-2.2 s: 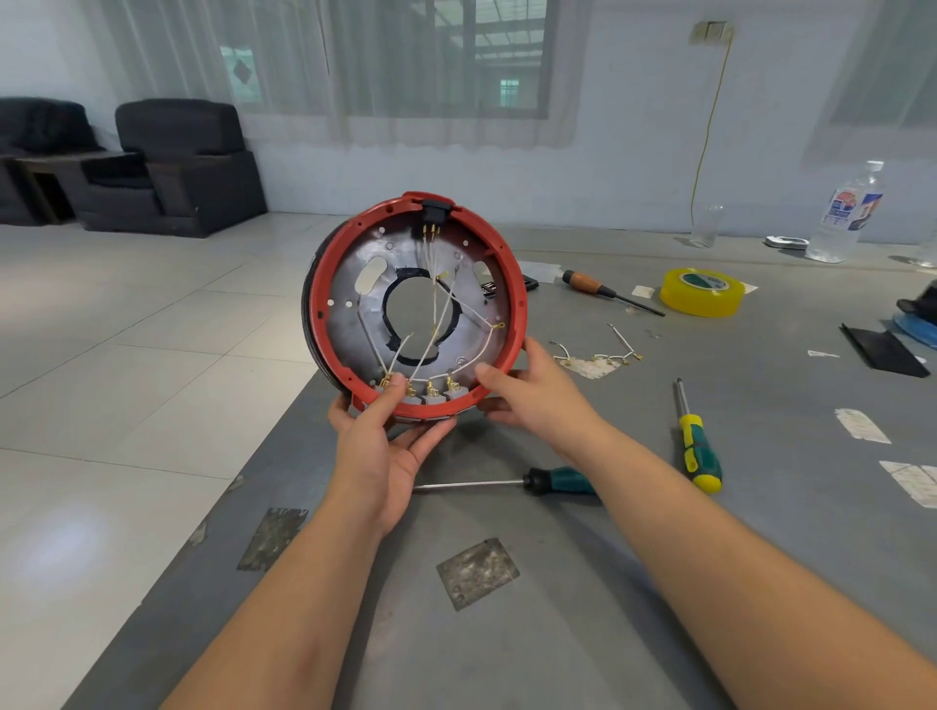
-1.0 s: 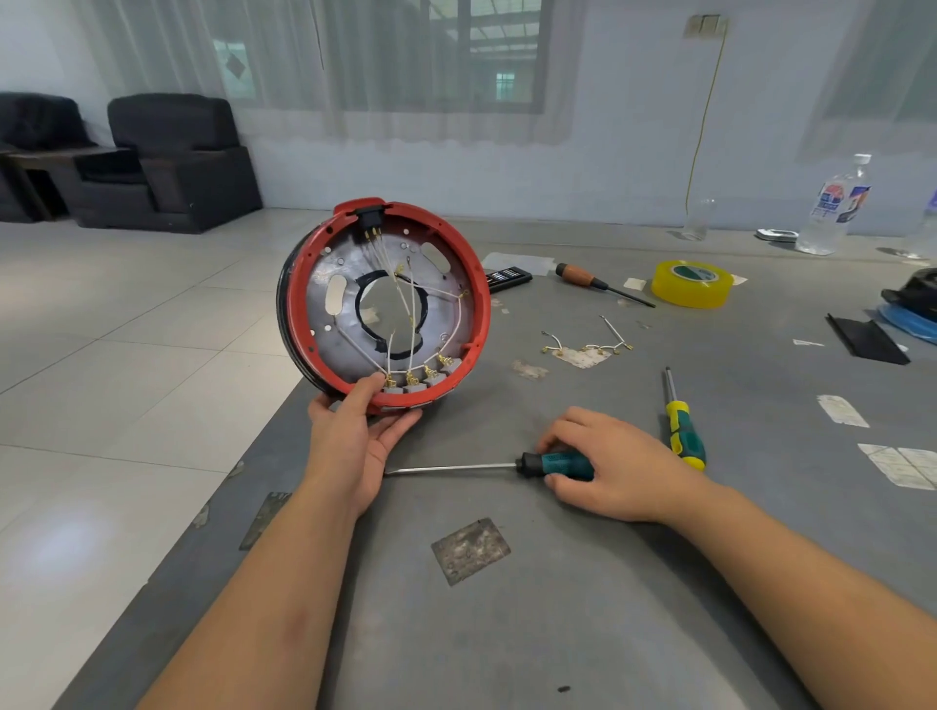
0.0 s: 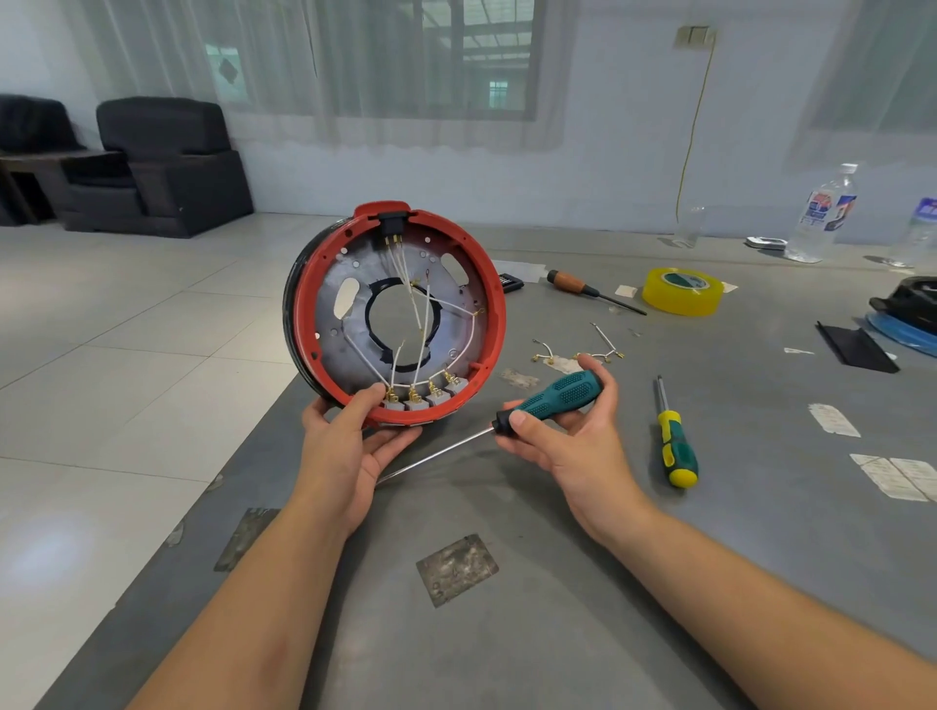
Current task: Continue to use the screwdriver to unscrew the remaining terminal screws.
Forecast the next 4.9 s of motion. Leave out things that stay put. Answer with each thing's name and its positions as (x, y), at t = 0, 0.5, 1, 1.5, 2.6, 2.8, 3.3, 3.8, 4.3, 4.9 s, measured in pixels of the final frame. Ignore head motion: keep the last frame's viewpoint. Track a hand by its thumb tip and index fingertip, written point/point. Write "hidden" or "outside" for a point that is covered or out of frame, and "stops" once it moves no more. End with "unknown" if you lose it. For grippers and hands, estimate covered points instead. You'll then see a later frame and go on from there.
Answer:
round red and black appliance base: (397, 315) (395, 314) (414, 314) (419, 312) (374, 307) (370, 307) (358, 306) (353, 306) (375, 307) (366, 308)
teal-handled screwdriver: (505, 423) (562, 378) (570, 366) (563, 360) (546, 387) (544, 394) (538, 401) (537, 399) (549, 398) (538, 402)
longer white wire with brass terminals: (426, 348) (424, 347) (439, 349) (442, 348) (405, 344) (399, 343) (385, 341) (376, 339) (392, 344) (320, 398)
short white wire with brass terminals: (395, 362) (395, 363) (409, 362) (410, 364) (377, 360) (375, 359) (366, 357) (363, 358) (379, 360) (373, 358)
left hand: (385, 388)/(354, 383) (386, 395)/(351, 383) (398, 400)/(353, 373) (399, 403)/(351, 371) (373, 395)/(333, 377) stops
right hand: (512, 422)/(570, 358) (576, 372)/(635, 327) (586, 364)/(644, 328) (575, 350)/(634, 311) (560, 382)/(629, 363) (559, 389)/(628, 374) (561, 400)/(601, 388) (564, 400)/(598, 387) (580, 397)/(607, 380) (572, 393)/(592, 393)

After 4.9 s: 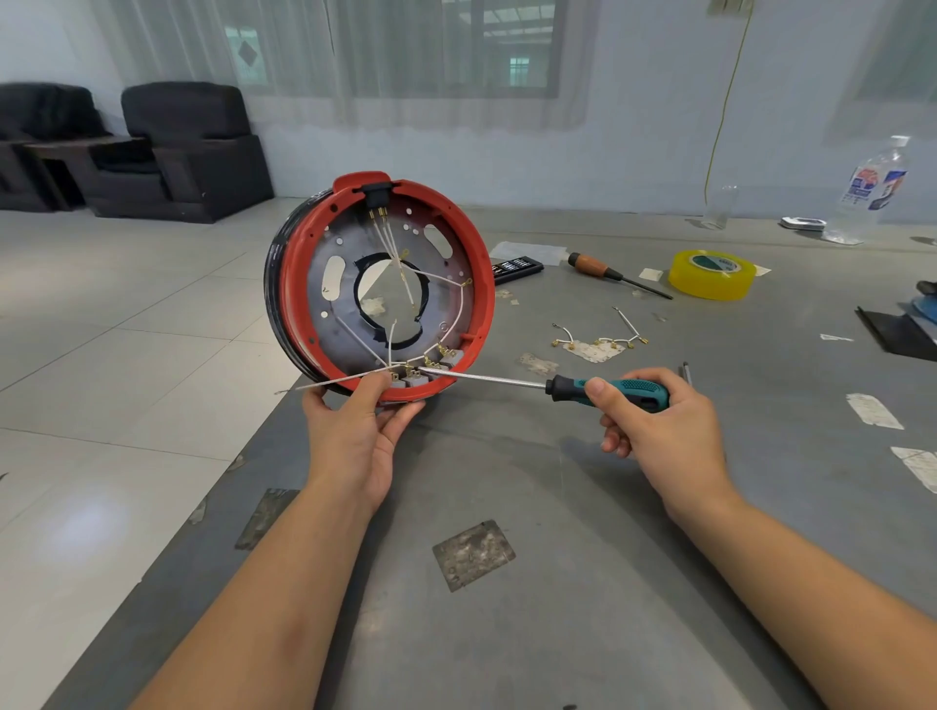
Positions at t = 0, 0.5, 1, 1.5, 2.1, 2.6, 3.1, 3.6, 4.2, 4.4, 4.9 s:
round red and black appliance base: (382, 290) (388, 290) (395, 287) (420, 294) (425, 294) (414, 294) (398, 294) stops
teal-handled screwdriver: (558, 388) (573, 402) (516, 449) stops
longer white wire with brass terminals: (337, 381) (344, 379) (342, 377) (363, 380) (373, 381) (435, 324) (544, 324) (536, 334) (536, 334) (534, 330) (550, 323)
short white wire with brass terminals: (389, 341) (394, 342) (399, 337) (419, 344) (423, 343) (417, 344) (408, 341) stops
left hand: (391, 375)/(347, 363) (393, 375)/(352, 357) (398, 372)/(354, 351) (413, 380)/(371, 355) (416, 379)/(374, 358) (408, 381)/(359, 361) (400, 378)/(349, 365) (399, 377)/(354, 364) stops
right hand: (593, 379)/(615, 379) (624, 375)/(635, 382) (555, 458)/(554, 441) (532, 415)/(536, 413) (424, 371)/(420, 364) (472, 354)/(465, 352) (559, 357)/(555, 359) (563, 332)/(563, 337) (567, 353)/(556, 342) (531, 364)/(527, 361) (528, 360)/(540, 357)

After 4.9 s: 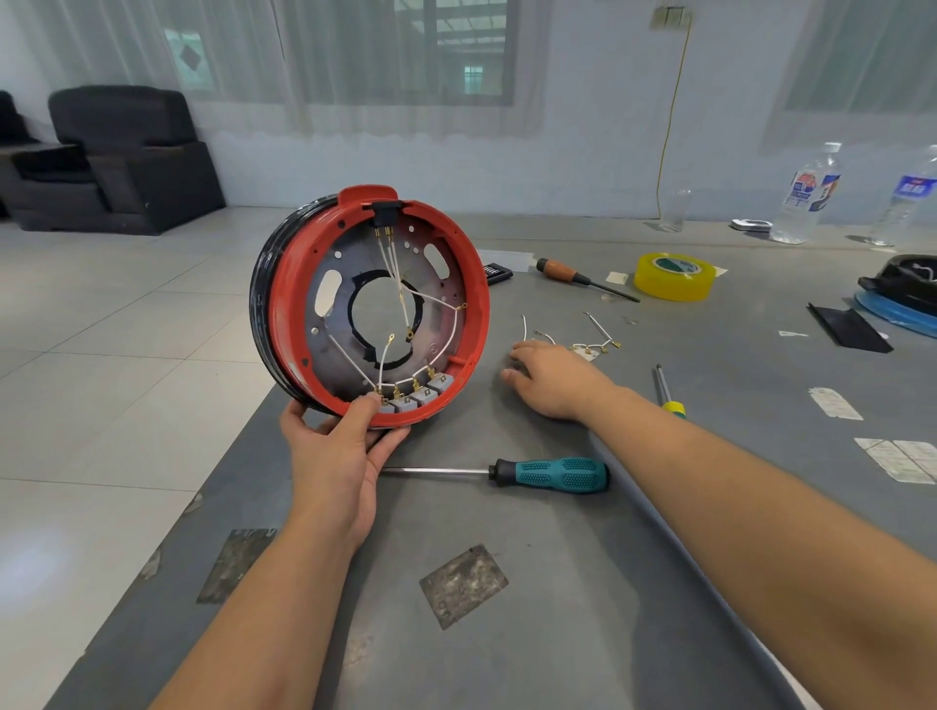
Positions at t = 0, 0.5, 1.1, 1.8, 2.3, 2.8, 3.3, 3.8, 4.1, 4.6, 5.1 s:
round red and black appliance base: (372, 307) (386, 299) (408, 307) (402, 308) (396, 307) (400, 307) (409, 307) (407, 307) (412, 308) (416, 309) (370, 299)
teal-handled screwdriver: (502, 473) (502, 473) (502, 473) (502, 470) (526, 428) (538, 400) (533, 394) (559, 348) (559, 351) (555, 349) (543, 372)
short white wire with brass terminals: (384, 357) (392, 356) (413, 363) (408, 363) (404, 363) (408, 363) (409, 363) (409, 362) (412, 360) (416, 361) (381, 358)
left hand: (377, 396)/(327, 385) (385, 382)/(350, 378) (388, 391)/(358, 381) (385, 392)/(350, 382) (382, 392)/(347, 382) (383, 387)/(350, 380) (377, 384)/(349, 368) (379, 389)/(343, 372) (381, 389)/(341, 371) (384, 391)/(344, 370) (361, 386)/(338, 383)
right hand: (506, 370)/(517, 366) (466, 354)/(467, 357) (483, 361)/(482, 353) (536, 489)/(520, 451) (567, 427)/(578, 388) (570, 381)/(597, 359) (548, 380)/(600, 334) (581, 333)/(632, 292) (577, 338)/(628, 296) (572, 330)/(629, 288) (564, 361)/(619, 336)

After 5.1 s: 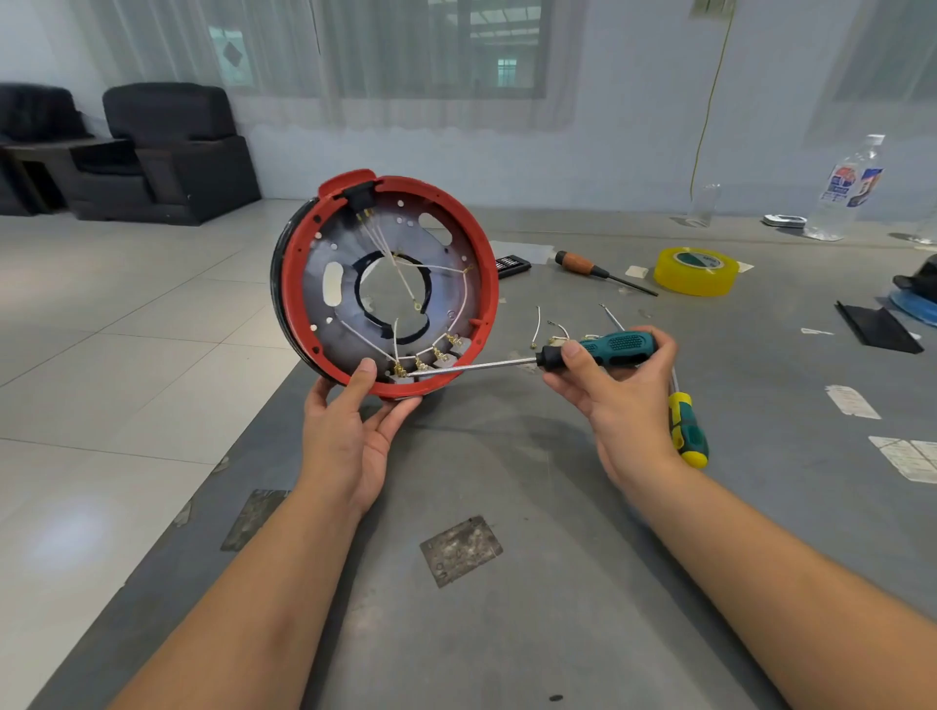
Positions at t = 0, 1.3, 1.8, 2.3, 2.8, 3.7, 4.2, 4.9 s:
round red and black appliance base: (387, 284) (383, 289) (400, 288) (403, 288) (386, 289) (350, 287) (376, 283) (366, 274)
teal-handled screwdriver: (548, 357) (548, 367) (555, 349) (561, 347) (548, 356) (538, 368) (546, 365) (537, 395)
short white wire with brass terminals: (395, 340) (396, 338) (406, 341) (407, 342) (394, 340) (369, 334) (384, 333) (378, 325)
left hand: (375, 365)/(354, 362) (377, 366)/(358, 366) (387, 369)/(365, 365) (387, 370)/(367, 361) (378, 367)/(358, 365) (372, 361)/(366, 365) (374, 362)/(349, 360) (367, 358)/(334, 352)
right hand: (567, 346)/(623, 325) (570, 355)/(622, 337) (575, 335)/(635, 305) (581, 333)/(640, 305) (567, 346)/(626, 321) (561, 361)/(615, 347) (569, 354)/(619, 337) (561, 374)/(596, 346)

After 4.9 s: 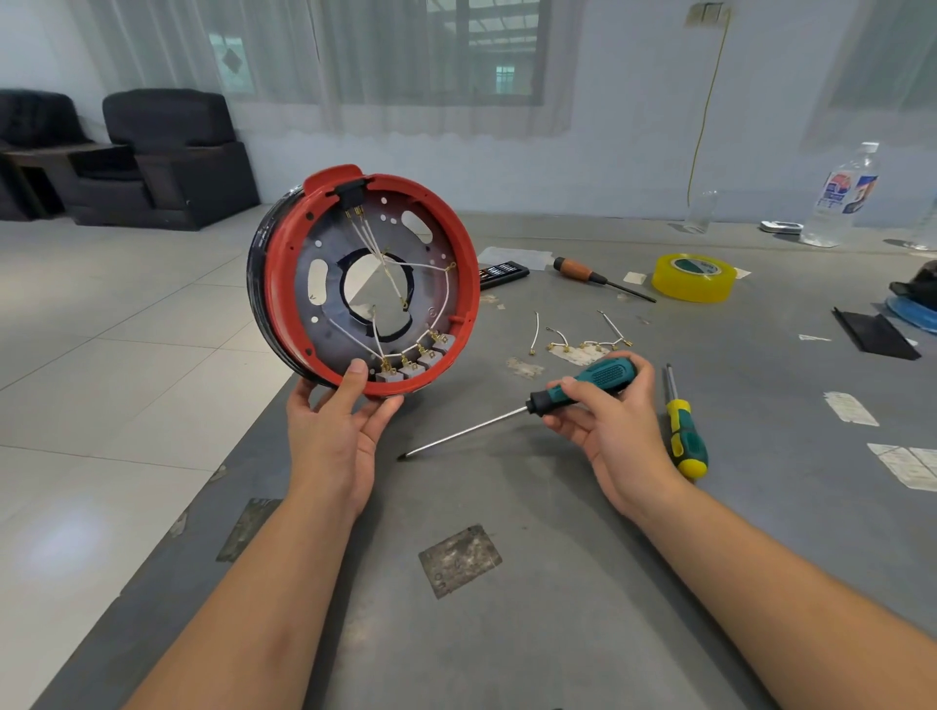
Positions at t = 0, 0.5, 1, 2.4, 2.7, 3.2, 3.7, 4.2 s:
round red and black appliance base: (365, 281) (379, 278) (416, 297) (423, 299) (419, 299) (396, 297) stops
teal-handled screwdriver: (536, 403) (497, 442) (486, 453) stops
short white wire with brass terminals: (376, 332) (388, 334) (416, 349) (430, 337) (414, 343) (518, 317) (525, 343) (507, 334)
left hand: (365, 366)/(331, 359) (375, 365)/(344, 357) (398, 375)/(374, 369) (406, 383)/(371, 366) (404, 382)/(372, 368) (393, 375)/(357, 371) (390, 374)/(355, 371) (387, 369)/(353, 366)
right hand: (560, 381)/(595, 353) (531, 433)/(542, 415) (510, 450)/(522, 431) (418, 351)/(428, 370) (411, 359)/(416, 368) (516, 339)/(512, 340) (546, 349)/(537, 351) (519, 349)/(518, 350)

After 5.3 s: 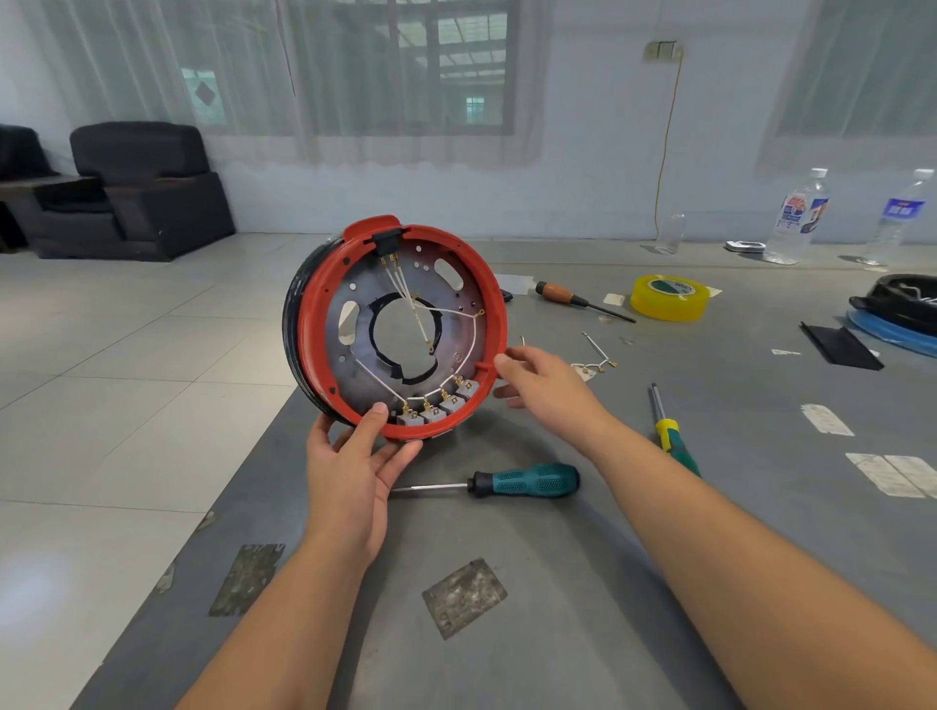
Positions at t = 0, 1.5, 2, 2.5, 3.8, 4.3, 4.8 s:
round red and black appliance base: (397, 328) (375, 327) (359, 319) (366, 322) (396, 328) (412, 333) (418, 337)
teal-handled screwdriver: (480, 483) (481, 485) (496, 448) (493, 421) (561, 355) (550, 360) (550, 370)
left hand: (382, 407)/(353, 395) (395, 418)/(341, 397) (382, 410)/(319, 392) (386, 408)/(340, 395) (399, 422)/(326, 386) (405, 424)/(324, 377) (406, 424)/(322, 374)
right hand: (499, 354)/(495, 359) (500, 501)/(497, 460) (526, 446)/(536, 406) (498, 413)/(561, 367) (568, 338)/(637, 302) (556, 341)/(627, 304) (585, 331)/(623, 316)

